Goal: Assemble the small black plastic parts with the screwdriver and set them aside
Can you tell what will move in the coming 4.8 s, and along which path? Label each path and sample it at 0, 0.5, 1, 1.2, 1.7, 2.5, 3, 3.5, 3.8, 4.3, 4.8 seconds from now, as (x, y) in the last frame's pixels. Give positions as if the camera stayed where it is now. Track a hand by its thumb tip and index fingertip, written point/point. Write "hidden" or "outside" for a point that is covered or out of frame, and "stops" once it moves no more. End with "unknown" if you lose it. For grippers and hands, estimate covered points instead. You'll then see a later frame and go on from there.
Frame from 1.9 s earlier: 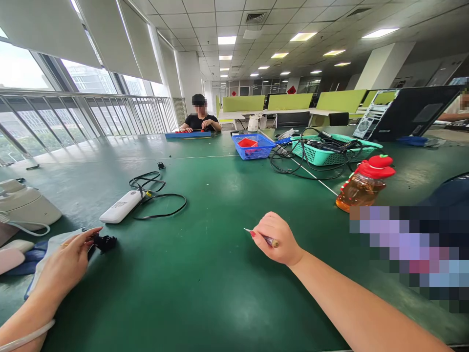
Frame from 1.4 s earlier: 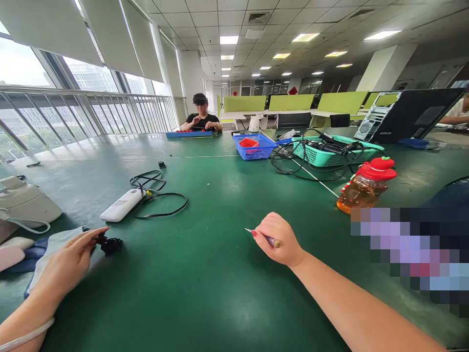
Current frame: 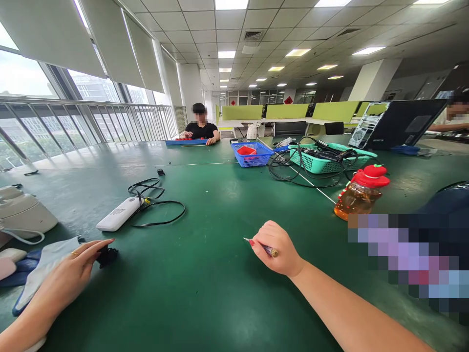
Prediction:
slim silver screwdriver: (265, 248) (265, 248) (265, 248) (265, 248) (265, 248) (265, 248) (265, 248) (259, 247) (245, 244) (252, 230) (254, 237)
black plastic housing block: (108, 256) (109, 256) (103, 258) (103, 258) (109, 253) (110, 252) (111, 252) (117, 250) (196, 235) (232, 219) (232, 222)
left hand: (96, 252)/(111, 240) (97, 257)/(112, 243) (83, 254)/(86, 245) (89, 258)/(88, 250) (107, 254)/(115, 239) (108, 252)/(114, 239) (109, 254)/(118, 241) (117, 250)/(122, 242) (197, 240)/(201, 229) (233, 222)/(237, 215) (231, 226)/(235, 212)
right hand: (253, 240)/(258, 252) (253, 240)/(258, 252) (253, 239)/(257, 251) (253, 239)/(258, 252) (253, 239)/(257, 252) (253, 239)/(258, 252) (253, 239)/(258, 251) (249, 242)/(251, 250) (241, 245)/(237, 245) (249, 232)/(244, 228) (250, 238)/(247, 238)

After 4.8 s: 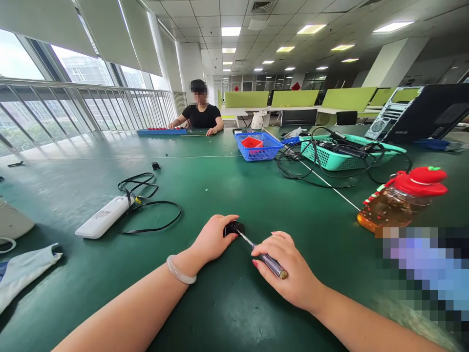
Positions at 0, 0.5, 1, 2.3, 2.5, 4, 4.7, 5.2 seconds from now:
slim silver screwdriver: (264, 256) (262, 258) (262, 257) (251, 268) (254, 252) (268, 234) (270, 229) (271, 222)
right hand: (258, 258)/(255, 258) (260, 259)/(255, 257) (259, 258)/(254, 257) (239, 262)/(243, 269) (241, 245)/(244, 254) (259, 227)/(260, 238) (261, 224)/(261, 228) (268, 218)/(266, 220)

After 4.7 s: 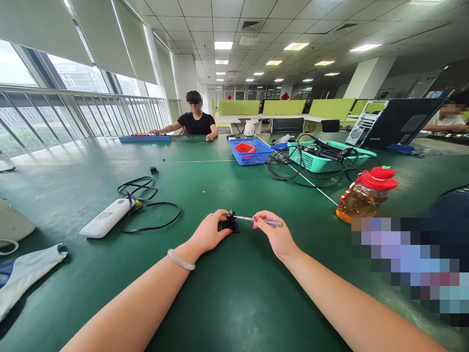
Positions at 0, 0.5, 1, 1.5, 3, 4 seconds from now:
slim silver screwdriver: (261, 221) (262, 215) (257, 219) (258, 224) (256, 229) (243, 216)
right hand: (253, 216)/(254, 221) (260, 211)/(258, 214) (251, 220)/(249, 219) (252, 216)/(250, 227) (249, 224)/(245, 233) (240, 220)/(236, 214)

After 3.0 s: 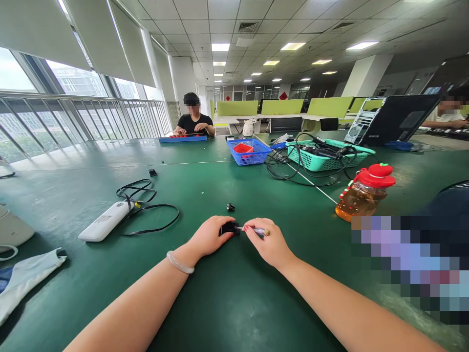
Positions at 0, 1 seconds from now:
slim silver screwdriver: (254, 230) (241, 217)
right hand: (247, 225)/(244, 234) (239, 221)/(234, 215)

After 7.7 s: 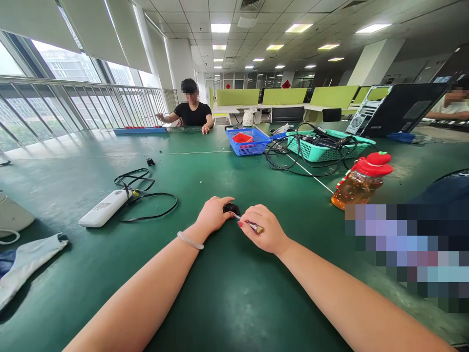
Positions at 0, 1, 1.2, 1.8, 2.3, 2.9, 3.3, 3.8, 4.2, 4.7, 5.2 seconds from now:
slim silver screwdriver: (251, 224) (244, 232) (246, 225) (248, 226) (252, 221) (249, 225) (256, 212) (256, 215) (255, 220) (257, 215) (271, 204)
left hand: (234, 213)/(234, 200) (231, 214)/(234, 200) (232, 214)/(234, 202) (233, 214)/(234, 202) (233, 214)/(233, 205) (232, 215)/(233, 206) (234, 215)/(234, 205) (233, 218)/(235, 206) (235, 221)/(236, 207) (237, 219)/(238, 207) (221, 206)/(225, 205)
right hand: (241, 221)/(244, 230) (235, 230)/(238, 234) (239, 223)/(240, 230) (242, 222)/(242, 229) (245, 217)/(246, 225) (241, 222)/(243, 229) (250, 209)/(251, 215) (248, 206)/(251, 218) (245, 214)/(246, 223) (250, 208)/(251, 220) (274, 192)/(272, 205)

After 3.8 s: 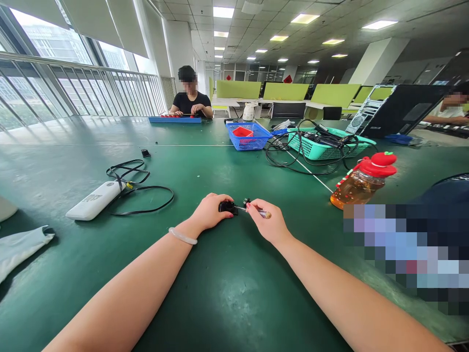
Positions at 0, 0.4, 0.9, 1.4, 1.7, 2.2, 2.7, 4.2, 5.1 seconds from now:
slim silver screwdriver: (256, 212) (254, 217) (257, 212) (270, 201) (266, 205) (273, 200) (275, 200) (270, 204) (269, 203)
black plastic housing block: (228, 207) (229, 208) (229, 209) (229, 209) (229, 206) hidden hidden (79, 260) (80, 264)
left hand: (231, 214)/(233, 202) (233, 217)/(234, 203) (235, 215)/(236, 203) (219, 201)/(222, 201) (233, 206)/(234, 198) (254, 225)/(253, 216) (179, 261)/(188, 253) (63, 259)/(79, 247) (60, 266)/(77, 251)
right hand: (247, 203)/(250, 215) (244, 211)/(245, 220) (249, 205)/(250, 217) (275, 189)/(272, 202) (267, 192)/(263, 206) (278, 187)/(272, 202) (279, 189)/(273, 202) (270, 192)/(268, 206) (270, 192)/(268, 207)

